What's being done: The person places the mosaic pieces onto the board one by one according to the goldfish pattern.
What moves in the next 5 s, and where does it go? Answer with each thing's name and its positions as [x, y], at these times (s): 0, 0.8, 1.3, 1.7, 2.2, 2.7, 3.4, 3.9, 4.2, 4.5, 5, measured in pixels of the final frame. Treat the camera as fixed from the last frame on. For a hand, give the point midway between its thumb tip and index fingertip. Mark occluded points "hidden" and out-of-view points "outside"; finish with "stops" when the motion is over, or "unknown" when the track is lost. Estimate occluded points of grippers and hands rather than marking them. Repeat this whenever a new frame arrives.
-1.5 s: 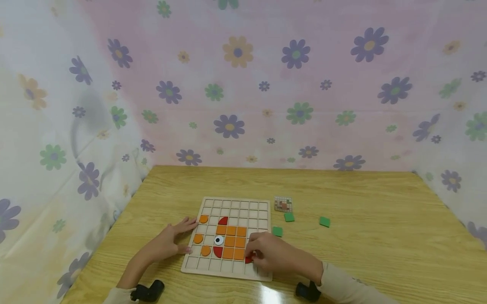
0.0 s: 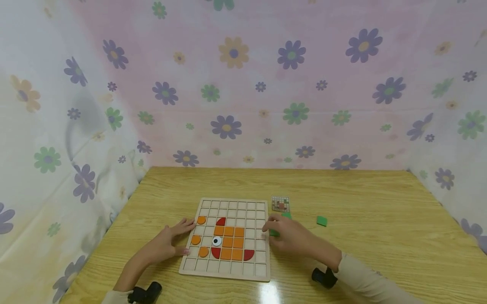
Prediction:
green square mosaic piece: [274, 232] [274, 230] [273, 227] [267, 222] [255, 217] [251, 214] stops
right hand: [271, 238] [278, 233] [278, 230] [272, 224] [260, 218] [255, 215] [259, 217] [282, 220] [301, 224] [314, 225] [327, 229]

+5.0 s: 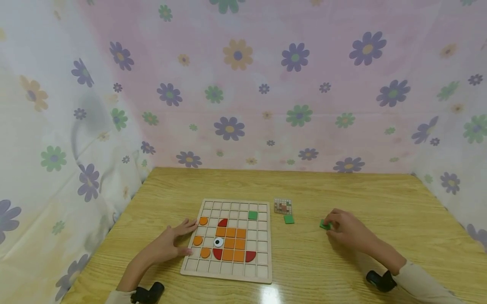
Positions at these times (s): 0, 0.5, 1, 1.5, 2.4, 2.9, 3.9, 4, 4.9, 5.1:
green square mosaic piece: [325, 225] [323, 227] [315, 228] [300, 229] [276, 224] [262, 225] [251, 225] stops
right hand: [329, 232] [327, 231] [320, 233] [305, 232] [280, 226] [267, 226] [255, 227] [254, 227] [287, 226] [292, 228]

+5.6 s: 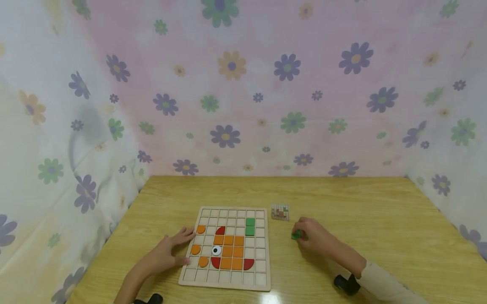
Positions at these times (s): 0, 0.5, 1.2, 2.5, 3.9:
green square mosaic piece: [296, 235] [296, 237] [287, 233] [264, 230] [259, 231]
right hand: [299, 240] [299, 241] [292, 236] [268, 232] [267, 236]

